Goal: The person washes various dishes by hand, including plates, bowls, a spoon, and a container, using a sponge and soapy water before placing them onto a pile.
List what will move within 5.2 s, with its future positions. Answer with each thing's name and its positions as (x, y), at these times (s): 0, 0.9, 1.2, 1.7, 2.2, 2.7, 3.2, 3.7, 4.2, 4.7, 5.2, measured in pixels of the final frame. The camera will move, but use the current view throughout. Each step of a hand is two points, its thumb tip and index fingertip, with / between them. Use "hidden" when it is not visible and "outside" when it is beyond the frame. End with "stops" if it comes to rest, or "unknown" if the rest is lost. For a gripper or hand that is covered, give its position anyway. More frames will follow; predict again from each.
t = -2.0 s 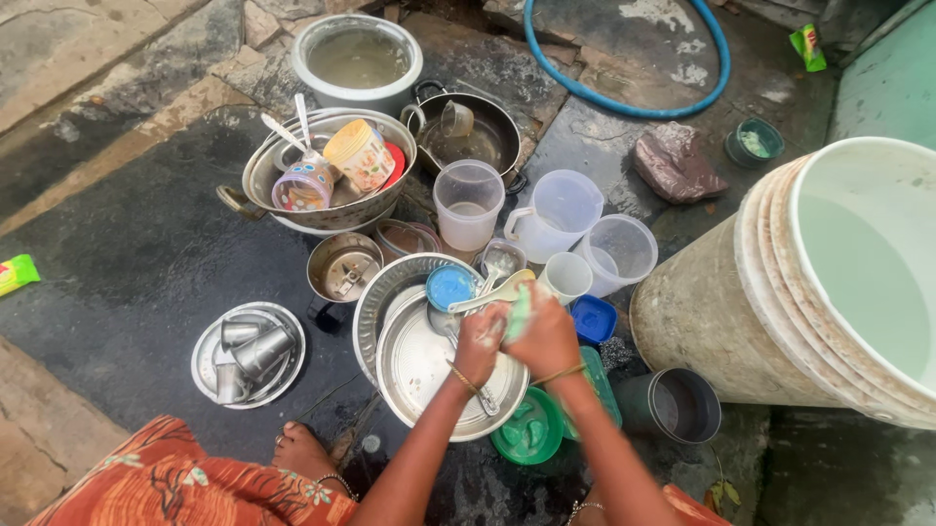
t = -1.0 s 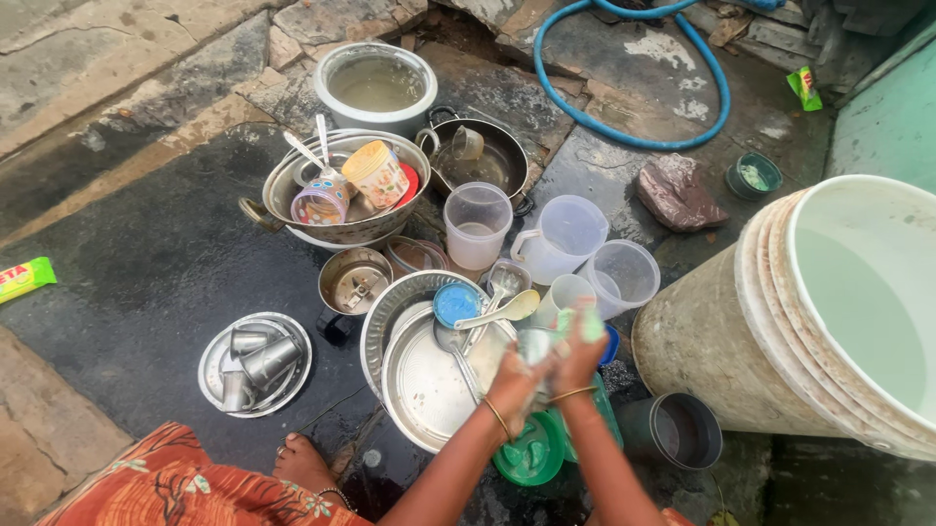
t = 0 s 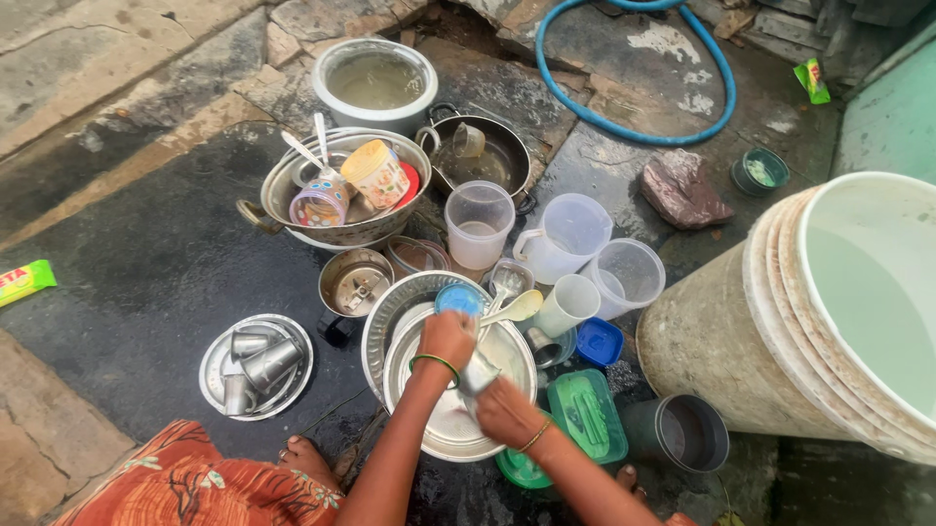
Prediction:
green sponge: hidden hidden hidden hidden (567, 325) (527, 328) (545, 330) (508, 362) (536, 335) (600, 342) (559, 357)
tall steel tumbler: (474, 374) (462, 374) (459, 383) (456, 376) (500, 363) (506, 337) (514, 365) (495, 354) (295, 393) (284, 395) (284, 395)
left hand: (477, 314)/(474, 329) (467, 345)/(471, 344) (465, 349)/(457, 360) (463, 343)/(463, 358) (500, 328)/(504, 337) (501, 323)/(509, 318) (503, 335)/(496, 327) (500, 384)/(508, 333) (295, 393)/(288, 393) (347, 362)/(295, 384) (494, 373)/(500, 356)
right hand: (470, 412)/(471, 392) (467, 398)/(460, 394) (471, 394)/(466, 391) (457, 403)/(449, 382) (540, 312)/(546, 306) (506, 350)/(512, 310) (519, 333)/(520, 325) (486, 383)/(476, 366) (524, 320)/(517, 315) (588, 324)/(589, 322) (550, 342)/(546, 334)

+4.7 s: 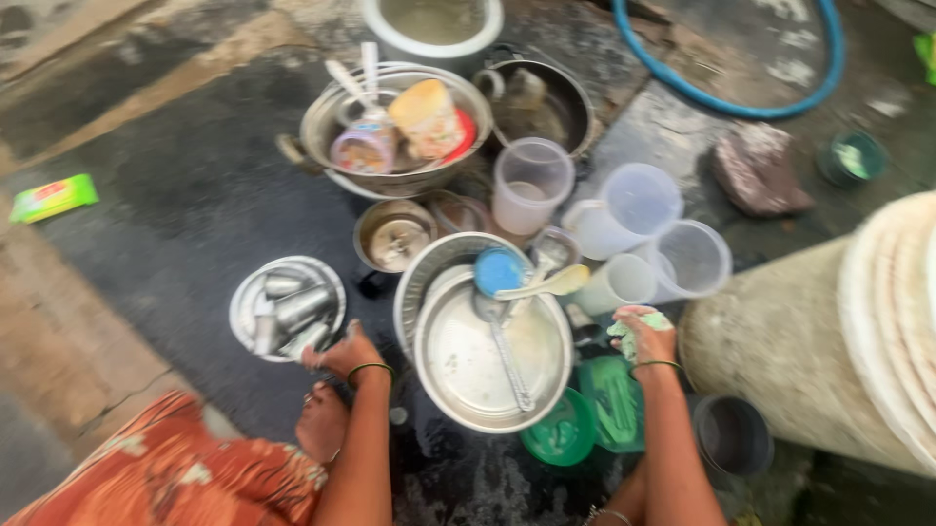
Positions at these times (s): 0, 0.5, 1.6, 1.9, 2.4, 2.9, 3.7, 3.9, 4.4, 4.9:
green sponge: (633, 332) (584, 340) (583, 300) (545, 322) (586, 322) (593, 317) hidden hidden hidden hidden
small steel cup: (586, 336) hidden (521, 311) (526, 327) (555, 311) (557, 349) (490, 360) (503, 338) (498, 337) (479, 348)
left hand: (361, 321)/(307, 338) (515, 354)/(523, 337) (517, 312)/(521, 307) (525, 312)/(534, 318) (543, 308)/(557, 304) (570, 344)/(568, 337) (498, 305)/(498, 322) (500, 306)/(500, 316) (496, 305)/(498, 318) (480, 316)/(487, 324)
right hand: (623, 311)/(624, 309) (577, 324)/(573, 313) (557, 320)/(592, 278) (531, 334)/(546, 300) (552, 318)/(566, 295) (598, 298)/(578, 319) (471, 398)/(474, 363) (476, 382)/(491, 345) (483, 366)/(479, 354) (474, 374)/(468, 363)

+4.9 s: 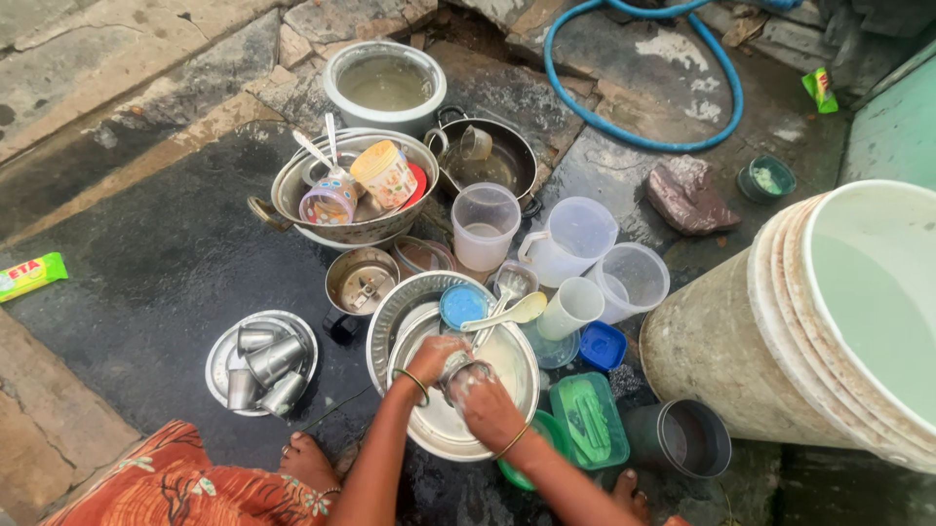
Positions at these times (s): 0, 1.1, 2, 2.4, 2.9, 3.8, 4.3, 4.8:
green sponge: hidden (521, 335) (536, 313) (550, 311) (602, 373) (603, 392) (615, 393) (615, 394)
small steel cup: (461, 374) (500, 343) (351, 331) (314, 412) stops
round rimmed steel plate: (462, 384) (462, 384) (462, 384) (462, 384) (482, 373) (498, 367) (467, 351) (497, 305)
steel serving spoon: (484, 379) (484, 379) (484, 379) (484, 379) (484, 379) (484, 379) (471, 344) (486, 312)
small blue-lidded container: (462, 305) (462, 305) (462, 305) (462, 305) (462, 305) (462, 305) (494, 284) hidden
left hand: (459, 346)/(467, 353) (504, 327)/(510, 331) (378, 345)/(375, 328) (330, 409)/(333, 410) (406, 350)/(394, 341) (401, 369)/(393, 358) (383, 356)/(374, 353) (398, 306)/(396, 286)
right hand: (459, 397)/(452, 387) (503, 357)/(506, 336) (563, 298)/(543, 300) (574, 295)/(550, 292) (595, 349)/(598, 362) (599, 420)/(591, 394) (596, 426)/(598, 393) (598, 419)/(605, 380)

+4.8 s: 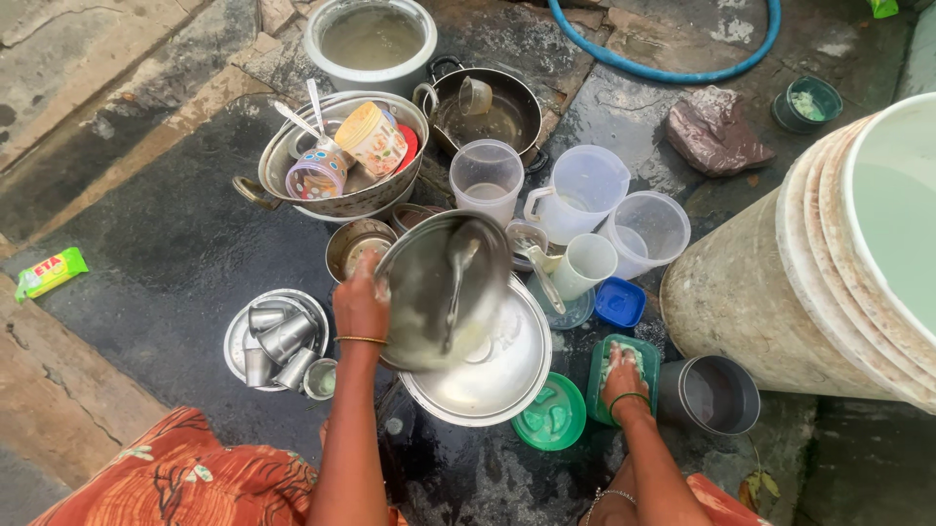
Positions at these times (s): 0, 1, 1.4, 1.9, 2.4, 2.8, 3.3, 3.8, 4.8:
green sponge: (624, 358) (599, 306) (484, 285) (502, 295) (503, 304) (564, 290) hidden hidden (519, 319)
round rimmed steel plate: (442, 291) (461, 273) (494, 281) (479, 281) (496, 279) (514, 292) (486, 323) (505, 305) (502, 319)
steel serving spoon: (455, 289) (406, 423) stops
left hand: (380, 281)/(376, 260) (403, 278)/(418, 270) (440, 284)/(450, 266) (429, 284)/(447, 268) (437, 282)/(455, 281) (463, 292)/(476, 279) (442, 281)/(453, 270) (457, 270)/(461, 257) (444, 277)/(448, 273)
right hand: (607, 383)/(615, 343) (624, 303)/(611, 288) (483, 334)/(484, 280) (498, 326)/(523, 274) (497, 327)/(537, 275) (536, 306)/(583, 246) (493, 386)/(463, 370) (489, 373)/(465, 351) (504, 368)/(513, 310)

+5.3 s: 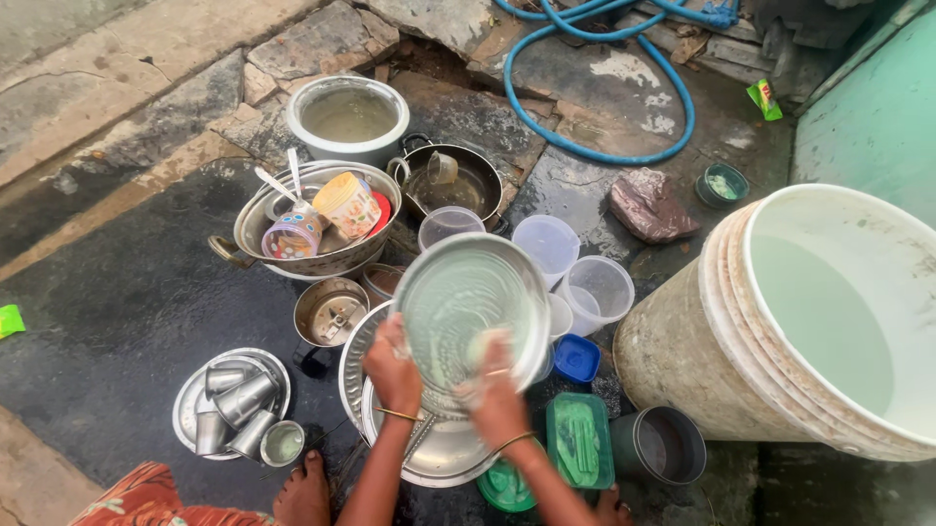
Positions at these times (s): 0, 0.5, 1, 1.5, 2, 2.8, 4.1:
green sponge: (484, 349) (456, 346) (459, 377) (601, 315) (457, 347) (602, 307) (619, 322)
round rimmed steel plate: (471, 321) (478, 324) (429, 306) (537, 365) (499, 335) (532, 348) (572, 364)
left hand: (403, 322)/(410, 323) (400, 315)/(407, 327) (370, 313)/(360, 318) (497, 370)/(499, 369) (438, 331)/(463, 328) (464, 347)/(478, 348) (541, 426)/(542, 401)
right hand: (468, 379)/(507, 330) (453, 383)/(480, 333) (447, 402)/(472, 355) (602, 309)/(605, 304) (470, 358)/(486, 313) (582, 330)/(602, 303) (613, 322)/(610, 313)

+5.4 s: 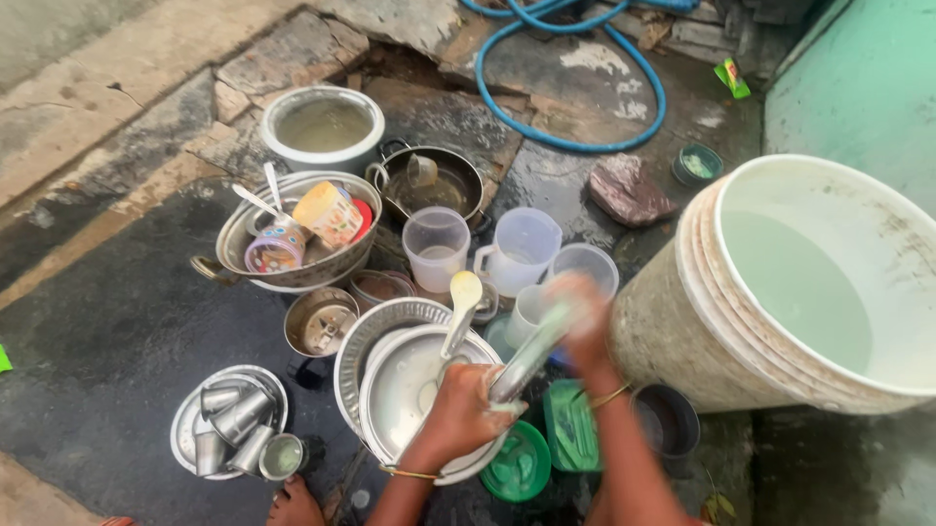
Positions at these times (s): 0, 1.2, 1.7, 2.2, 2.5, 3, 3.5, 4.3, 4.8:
green sponge: (562, 314) (577, 307) (547, 293) (587, 268) (544, 319) (486, 319) (433, 319) (441, 336) (447, 347)
round rimmed steel plate: (529, 358) (502, 343) (483, 314) (499, 337) (457, 345) (501, 332) (507, 336) (443, 297) (433, 271)
left hand: (517, 407)/(506, 388) (437, 349)/(459, 357) (426, 338)/(440, 353) (412, 344)/(433, 347) (368, 337)/(392, 329) (413, 341)/(416, 324) (415, 339)/(430, 347) (389, 316)/(376, 289) (345, 348)/(318, 341)
right hand: (566, 303)/(554, 292) (562, 304)/(579, 282) (531, 297)/(552, 272) (585, 267)/(583, 263) (551, 293)/(548, 298) (430, 358)/(429, 317) (437, 338)/(445, 282) (442, 388)/(422, 365) (472, 352)/(461, 340)

